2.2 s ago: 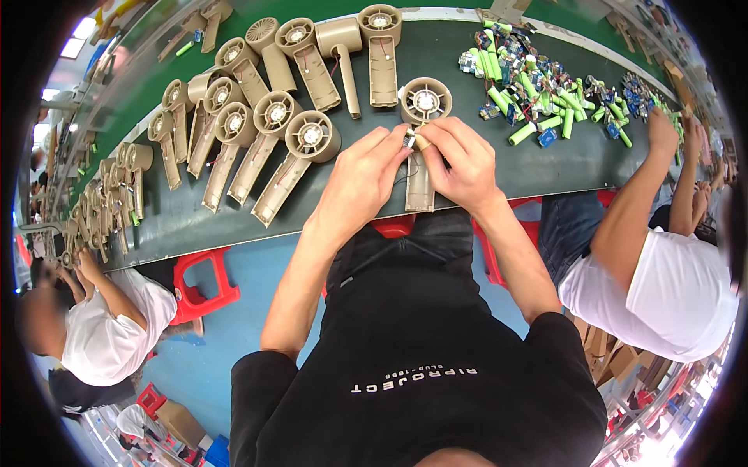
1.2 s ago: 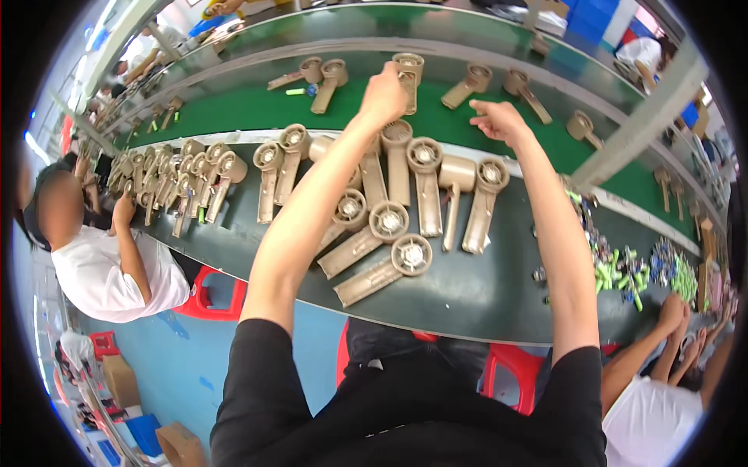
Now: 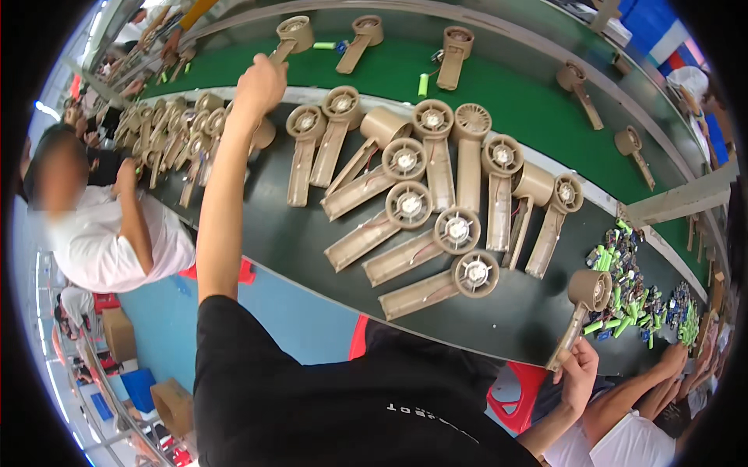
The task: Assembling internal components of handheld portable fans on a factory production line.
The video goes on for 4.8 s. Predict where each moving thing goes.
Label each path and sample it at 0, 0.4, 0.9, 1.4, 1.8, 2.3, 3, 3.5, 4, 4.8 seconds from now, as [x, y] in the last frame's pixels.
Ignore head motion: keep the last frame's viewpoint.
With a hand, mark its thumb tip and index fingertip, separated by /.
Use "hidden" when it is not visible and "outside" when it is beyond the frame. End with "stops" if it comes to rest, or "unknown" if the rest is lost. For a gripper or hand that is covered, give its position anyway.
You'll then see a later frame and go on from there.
beige fan housing: [580, 313] [542, 336] [553, 353] [553, 353] [553, 353] [553, 353] [550, 349] [547, 347] [546, 343] [451, 36]
beige fan housing: [289, 41] [261, 176] [268, 193] stops
green battery with circuit board: hidden hidden [586, 308] [605, 336] [534, 322] [509, 325] [520, 312] [528, 316] [532, 317] [422, 57]
left hand: [279, 69]/[259, 71] [265, 207]/[247, 208] [481, 298]/[485, 281] [581, 329]/[603, 311] [539, 313]/[549, 300] [529, 318]/[526, 314] [513, 313]/[518, 295] [514, 317]/[529, 299] [514, 314]/[533, 301] [427, 41]/[422, 23]
right hand: [561, 350]/[560, 337] [521, 353]/[521, 347] [587, 305]/[587, 292] [622, 302]/[633, 288] [568, 332]/[572, 317] [528, 328]/[538, 319] [531, 311]/[538, 309] [531, 309]/[538, 307] [534, 306]/[540, 306] [575, 111]/[581, 107]

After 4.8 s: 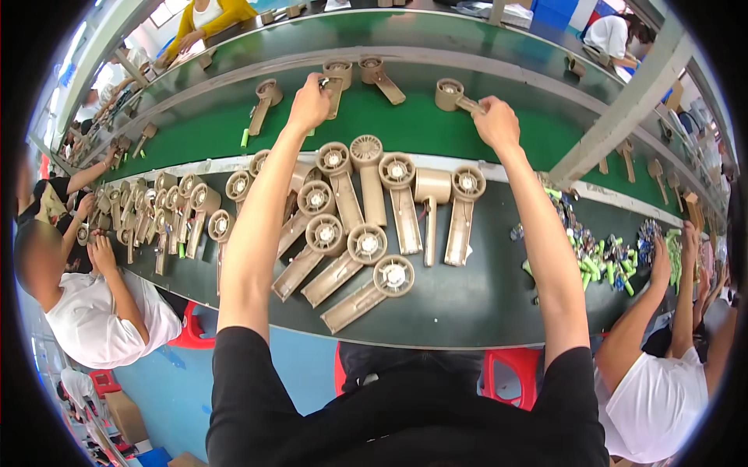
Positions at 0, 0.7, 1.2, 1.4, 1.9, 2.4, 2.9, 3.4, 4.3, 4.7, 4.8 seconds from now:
beige fan housing: [335, 85] [308, 108] stops
beige fan housing: [381, 78] [365, 78] [484, 283] [479, 289] [484, 304] [479, 290] [480, 292] [481, 293] [483, 291] [473, 122] [449, 107]
beige fan housing: [460, 99] [443, 105] stops
green battery with circuit board: [316, 111] [293, 134] stops
green battery with circuit board: hidden [520, 248] [523, 230] [523, 234] [497, 280] [475, 292] [457, 292] [467, 294] [476, 297] [456, 115] [416, 126]
left hand: [329, 92]/[323, 77] [362, 83]/[362, 93] [460, 302]/[450, 299] [467, 310]/[458, 306] [503, 283]/[507, 268] [468, 298]/[464, 288] [451, 295]/[457, 278] [457, 301]/[463, 281] [462, 298]/[468, 282] [455, 113]/[453, 111] [426, 97]/[420, 93]
right hand: [474, 108]/[482, 102] [549, 177]/[553, 177] [523, 238]/[524, 219] [522, 244]/[527, 228] [508, 300]/[517, 296] [479, 297]/[480, 286] [472, 292]/[475, 285] [472, 291]/[476, 285] [478, 303]/[496, 286] [480, 133]/[490, 115] [453, 113]/[462, 100]

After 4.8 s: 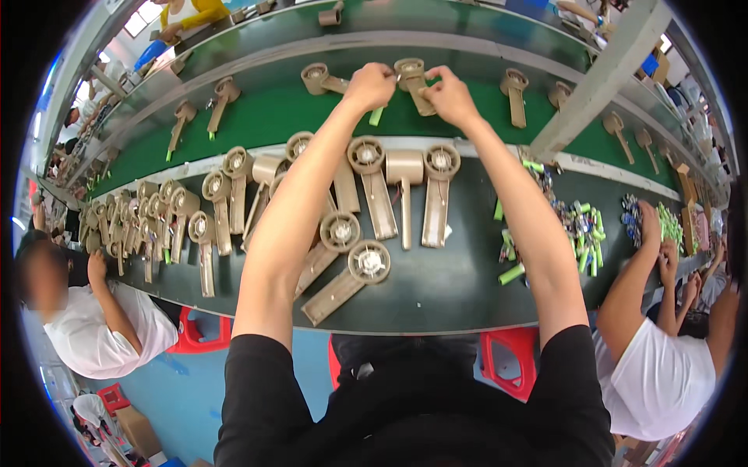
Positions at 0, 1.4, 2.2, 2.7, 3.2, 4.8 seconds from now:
beige fan housing: [415, 85] [284, 106] stops
beige fan housing: [326, 81] [326, 81] [446, 264] [452, 268] [449, 274] [367, 79]
green battery with circuit board: [380, 107] [261, 133] stops
green battery with circuit board: hidden [524, 260] [447, 293] [429, 287] [435, 291] [359, 76]
left hand: [390, 77]/[385, 74] [480, 251]/[485, 209] [450, 305]/[443, 296] [432, 294]/[432, 265] [432, 297]/[436, 272] [370, 95]/[362, 75]
right hand: [420, 91]/[429, 76] [541, 210]/[554, 181] [468, 294]/[465, 286] [452, 288]/[450, 280] [448, 286]/[449, 280] [471, 269]/[472, 261]

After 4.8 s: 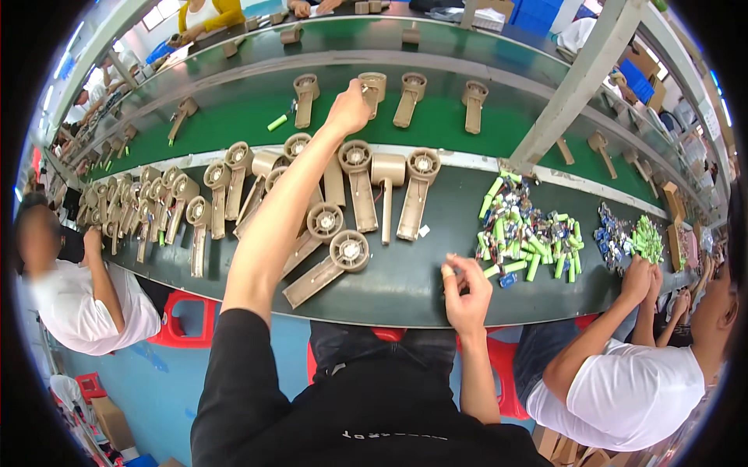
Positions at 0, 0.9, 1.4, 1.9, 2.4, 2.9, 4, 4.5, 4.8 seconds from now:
beige fan housing: [370, 93] [290, 105] stops
beige fan housing: [409, 98] [417, 105] [436, 283] [442, 291] [437, 285] [440, 290] [442, 294] [452, 284] [443, 119]
green battery with circuit board: [363, 89] [302, 111] [271, 125] stops
green battery with circuit board: hidden [551, 176] [550, 225] [428, 289] [421, 297] [416, 302] [423, 307] [429, 283] [426, 108]
left hand: [371, 107]/[366, 89] [431, 91]/[423, 68] [448, 277]/[450, 238] [428, 274]/[443, 260] [435, 289]/[431, 286] [414, 284]/[421, 266] [421, 292]/[432, 277] [433, 269]/[441, 257] [429, 108]/[426, 100]
right hand: [451, 269]/[452, 261] [543, 183]/[547, 169] [534, 206]/[551, 185] [466, 289]/[474, 258] [446, 297]/[449, 285] [440, 284]/[441, 278] [440, 283]/[443, 280] [453, 291]/[473, 268] [448, 126]/[460, 112]

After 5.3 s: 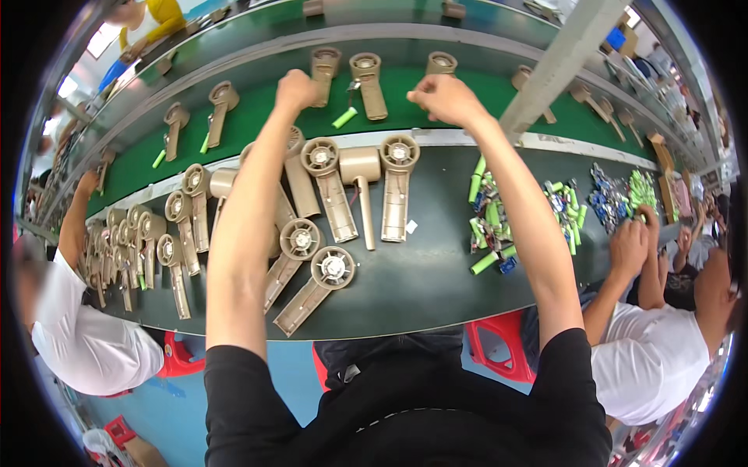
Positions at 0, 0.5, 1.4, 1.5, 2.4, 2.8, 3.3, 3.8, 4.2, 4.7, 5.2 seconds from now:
beige fan housing: [323, 75] [411, 223] [428, 261] [430, 262] [433, 269] [433, 269] [433, 269] [433, 269] [437, 272] stops
green battery with circuit board: hidden [514, 148] [512, 145] [518, 155] [512, 261] [458, 243] [440, 256] [429, 292] [404, 280] [416, 273] [422, 275]
green battery with circuit board: hidden hidden hidden hidden hidden [472, 245] [495, 269] [485, 284] stops
left hand: [321, 83]/[307, 86] [389, 254]/[383, 251] [420, 288]/[413, 279] [417, 287]/[409, 275] [511, 237]/[512, 189] [461, 201]/[457, 171] [423, 206]/[426, 184] [434, 283]/[423, 279] [412, 279]/[405, 262] [413, 278]/[413, 257] [416, 279]/[417, 259]
right hand: [416, 97]/[427, 99] [509, 153]/[519, 141] [513, 139]/[523, 135] [524, 138]/[535, 132] [517, 220]/[525, 200] [462, 243]/[470, 220] [506, 261]/[522, 250] [453, 274]/[452, 260] [432, 272]/[426, 263] [433, 270]/[433, 263] [431, 266]/[433, 261]

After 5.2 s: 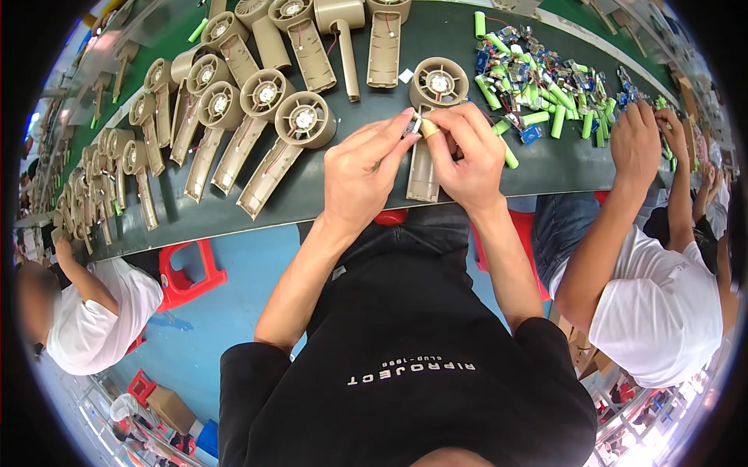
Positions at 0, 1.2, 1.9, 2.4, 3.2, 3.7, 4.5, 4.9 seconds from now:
beige fan housing: [430, 126] [431, 124] outside stops
beige fan housing: outside outside outside outside [438, 139] [438, 139] [445, 142] [446, 141]
green battery with circuit board: [414, 124] [408, 101] outside stops
green battery with circuit board: hidden hidden hidden [533, 35] [548, 49] [420, 164] [401, 152] [421, 135]
left hand: [409, 139]/[409, 111] [415, 117]/[415, 95] outside outside [483, 76]/[460, 6] [427, 159]/[422, 150] [400, 143]/[401, 120] [410, 147]/[424, 117]
right hand: [428, 123]/[430, 116] [445, 147]/[465, 124] outside [538, 42]/[535, 24] [569, 43]/[568, 11] [456, 150]/[453, 131] [431, 139]/[434, 133] [433, 136]/[433, 136]

